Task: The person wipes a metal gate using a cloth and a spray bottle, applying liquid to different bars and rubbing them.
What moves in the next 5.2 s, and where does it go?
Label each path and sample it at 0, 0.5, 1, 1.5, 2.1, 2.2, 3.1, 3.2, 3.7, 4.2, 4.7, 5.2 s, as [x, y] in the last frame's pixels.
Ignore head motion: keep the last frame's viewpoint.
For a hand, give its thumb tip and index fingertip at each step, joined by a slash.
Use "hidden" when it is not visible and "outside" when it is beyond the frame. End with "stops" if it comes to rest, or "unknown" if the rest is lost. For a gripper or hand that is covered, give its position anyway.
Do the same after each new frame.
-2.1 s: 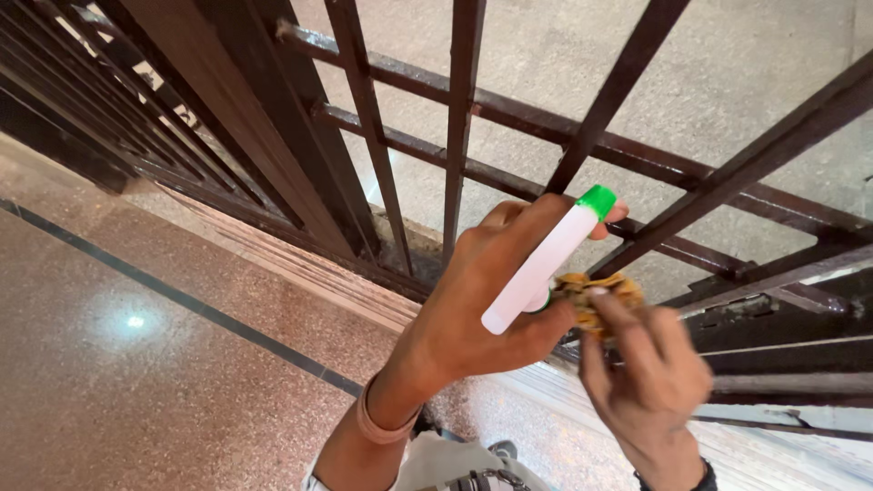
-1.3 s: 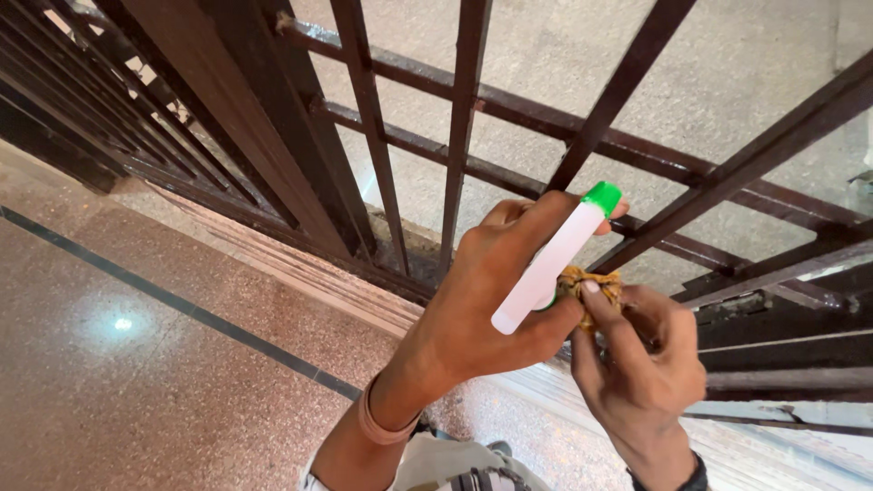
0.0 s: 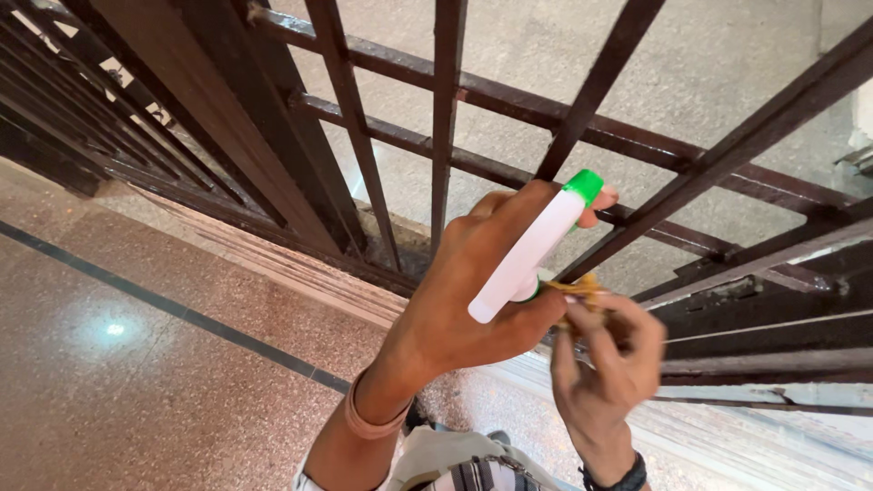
clear spray bottle with white and green trigger head: [525, 262] [522, 260] [521, 265] [533, 283] [527, 272] [523, 273] [520, 266] [519, 268] [527, 265] [526, 272] stops
yellow-orange cloth: [580, 296] [583, 300] [591, 300] [645, 259] [621, 269] [703, 252] [652, 267] [698, 264] [694, 251] [703, 274] [685, 247] [674, 239]
left hand: [561, 289]/[590, 183] [543, 292]/[577, 186] [554, 298]/[576, 187] [554, 303]/[598, 187] [550, 293]/[589, 190] [549, 290]/[590, 186] [541, 292]/[591, 193] [542, 296]/[596, 189] [546, 289]/[596, 194] [551, 298]/[590, 191] stops
right hand: [565, 315]/[570, 300] [551, 321]/[565, 314] [567, 316]/[581, 314] [621, 283]/[634, 270] [617, 291]/[629, 275] [666, 268]/[690, 260] [631, 289]/[642, 288] [681, 289]/[696, 285] [657, 273]/[670, 268] [679, 292]/[697, 287] [679, 266]/[688, 258] [670, 264]/[684, 266]

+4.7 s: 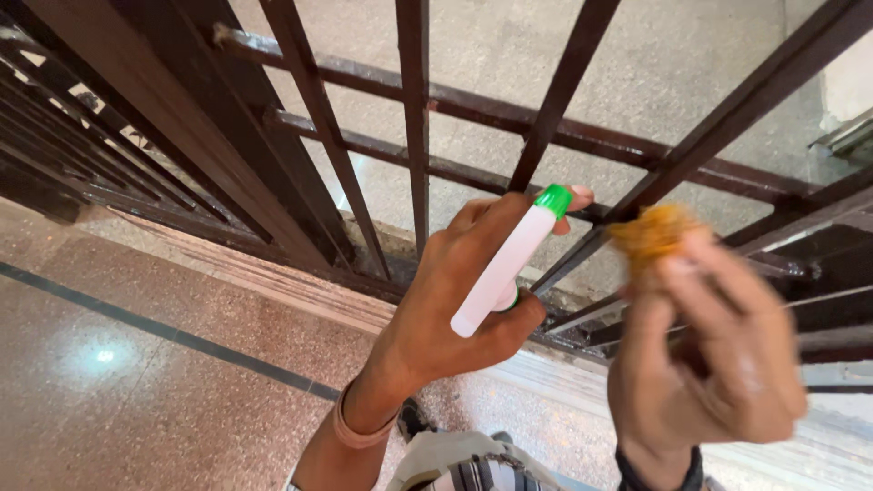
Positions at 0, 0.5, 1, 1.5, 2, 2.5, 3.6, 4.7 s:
clear spray bottle with white and green trigger head: [502, 274] [496, 277] [497, 270] [495, 275] [489, 270] [489, 300] [441, 311] [442, 308]
yellow-orange cloth: [655, 239] [645, 232] [679, 233] [711, 223] [611, 238] [614, 244] [534, 181] [549, 194]
left hand: [527, 299]/[563, 190] [527, 302]/[565, 188] [524, 298]/[559, 192] [516, 308]/[551, 201] [522, 299]/[539, 192] [515, 314]/[542, 202] [475, 316]/[487, 229] [476, 316]/[487, 244]
right hand: [651, 258]/[657, 250] [643, 256]/[656, 257] [665, 258]/[667, 247] [695, 249]/[701, 242] [610, 277]/[619, 277] [612, 284]/[622, 280] [521, 214]/[539, 186] [579, 265]/[540, 218]

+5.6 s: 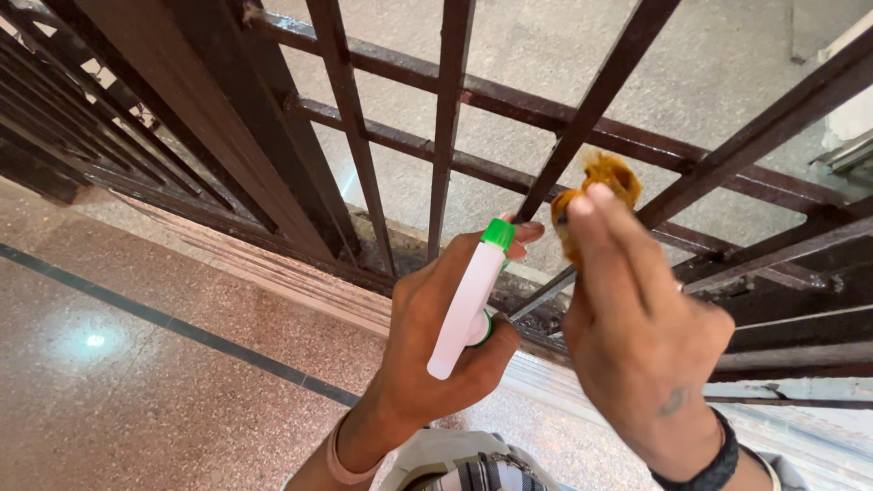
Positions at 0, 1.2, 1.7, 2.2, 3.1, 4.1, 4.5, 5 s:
clear spray bottle with white and green trigger head: [468, 311] [458, 324] [440, 257] [445, 240] [469, 246] [430, 249] [441, 254] [477, 222]
yellow-orange cloth: [596, 198] [572, 219] [570, 217] [572, 225] [594, 231] [606, 209] [593, 205] [588, 211]
left hand: [500, 325]/[514, 239] [490, 321]/[508, 222] [482, 259]/[481, 131] [478, 258]/[494, 148] [506, 254]/[539, 184] [493, 265]/[517, 178] [480, 279]/[522, 183] [514, 214]/[562, 133]
right hand: [592, 254]/[582, 209] [564, 257]/[574, 218] [566, 264]/[566, 217] [558, 246]/[595, 221] [588, 251]/[595, 237] [605, 226]/[608, 193] [596, 232]/[600, 194] [588, 233]/[591, 194]

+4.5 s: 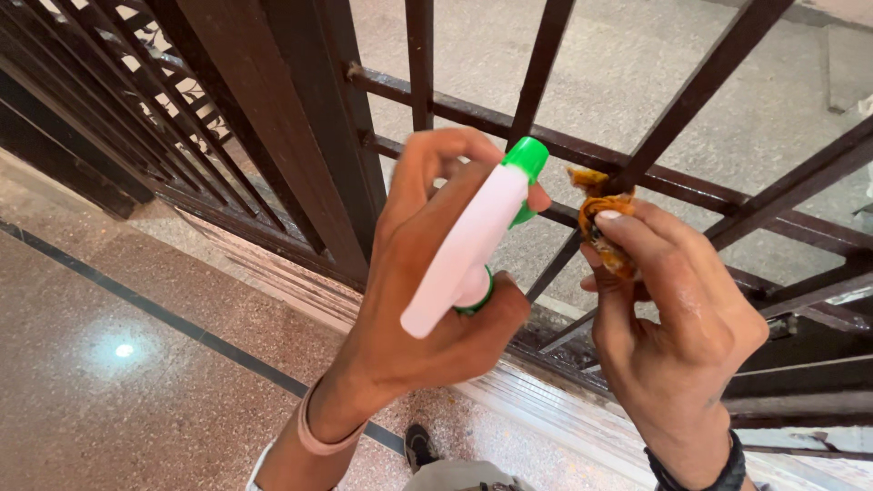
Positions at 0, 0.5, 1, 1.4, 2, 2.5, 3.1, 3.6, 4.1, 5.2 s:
clear spray bottle with white and green trigger head: [464, 262] [497, 235] [494, 231] [517, 229] [513, 231] [506, 223] [507, 221] [504, 234] [508, 240] [509, 243]
yellow-orange cloth: [606, 225] [601, 230] [600, 236] [600, 240] [588, 236] [611, 224] [592, 226] [602, 231] [631, 237] [599, 237]
left hand: [498, 287]/[539, 201] [531, 230]/[575, 158] [533, 232]/[580, 145] [565, 239]/[606, 165] [547, 237]/[566, 88] [548, 227]/[592, 147] [558, 221]/[602, 125] [560, 251]/[592, 169] [546, 252]/[585, 193] [553, 239]/[586, 167]
right hand: [608, 251]/[611, 214] [601, 251]/[603, 214] [617, 276]/[610, 228] [612, 279]/[605, 234] [601, 274]/[581, 232] [610, 260]/[589, 222] [597, 262]/[572, 235] [599, 266]/[583, 238] [635, 286]/[614, 245] [607, 272]/[592, 246]

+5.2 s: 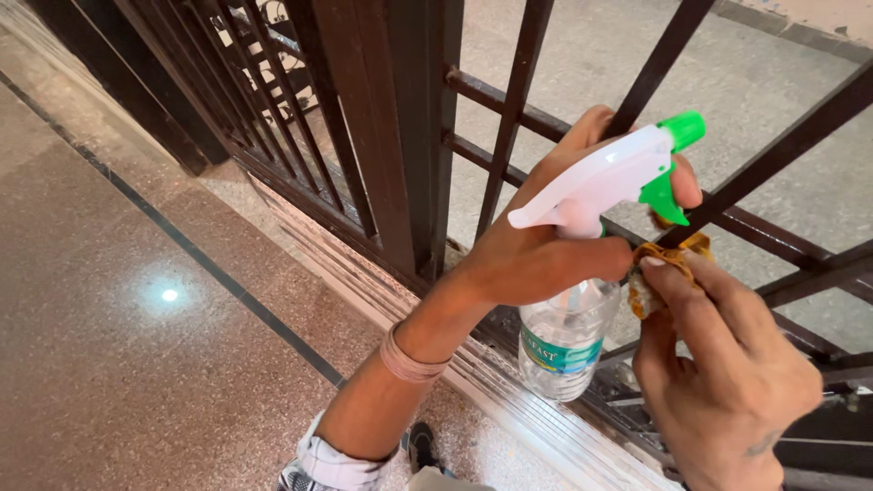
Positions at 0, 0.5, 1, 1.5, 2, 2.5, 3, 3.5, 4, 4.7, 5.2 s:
clear spray bottle with white and green trigger head: [578, 255] [570, 249] [566, 242] [557, 237] [561, 239] [566, 243] [564, 234] [585, 238] [581, 317] [572, 338] [558, 297]
yellow-orange cloth: [668, 266] [652, 259] [657, 255] [749, 245] [678, 234] [671, 266] [689, 250] [676, 257] [671, 260] [681, 271] [656, 209]
left hand: [624, 259]/[672, 193] [623, 255]/[670, 164] [608, 245]/[641, 126] [596, 242]/[632, 126] [600, 240]/[646, 135] [607, 248]/[656, 154] [603, 242]/[655, 136] [627, 261]/[667, 185] [602, 318]/[635, 247] [590, 342]/[589, 266] [574, 308]/[568, 257]
right hand: [670, 303]/[660, 274] [662, 295]/[647, 265] [664, 282]/[657, 249] [704, 288]/[710, 262] [638, 280]/[642, 257] [637, 306]/[634, 274] [648, 287]/[671, 247] [647, 288]/[684, 260] [651, 292]/[683, 269] [659, 306]/[672, 279] [617, 246]/[631, 227]

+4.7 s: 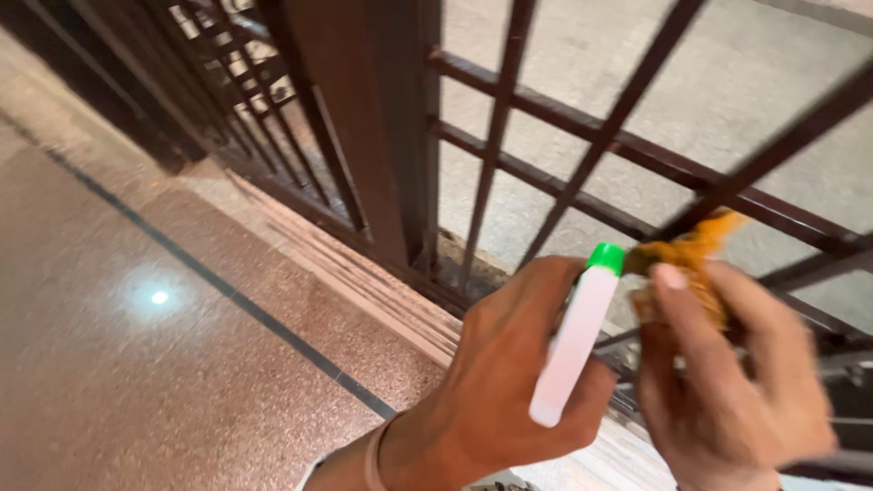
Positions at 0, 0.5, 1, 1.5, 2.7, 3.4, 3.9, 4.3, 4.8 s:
clear spray bottle with white and green trigger head: [574, 341] [558, 298] [572, 341] [557, 281] [548, 302] [527, 308] [511, 310] [494, 305] [494, 307]
yellow-orange cloth: [682, 266] [658, 204] [683, 225] [703, 157] [695, 186] [616, 228] [617, 205] [603, 220] [615, 225]
left hand: [593, 344]/[590, 267] [575, 309]/[568, 256] [581, 356]/[601, 285] [569, 310]/[584, 236] [563, 320]/[576, 263] [545, 324]/[569, 257] [533, 324]/[553, 269] [518, 321]/[541, 262] [518, 321]/[548, 258]
right hand: [659, 302]/[674, 275] [617, 242]/[632, 223] [668, 264]/[694, 237] [652, 202]/[648, 183] [659, 228]/[642, 204] [597, 291]/[581, 255] [612, 233]/[595, 212] [593, 263]/[577, 234] [604, 275]/[580, 239]

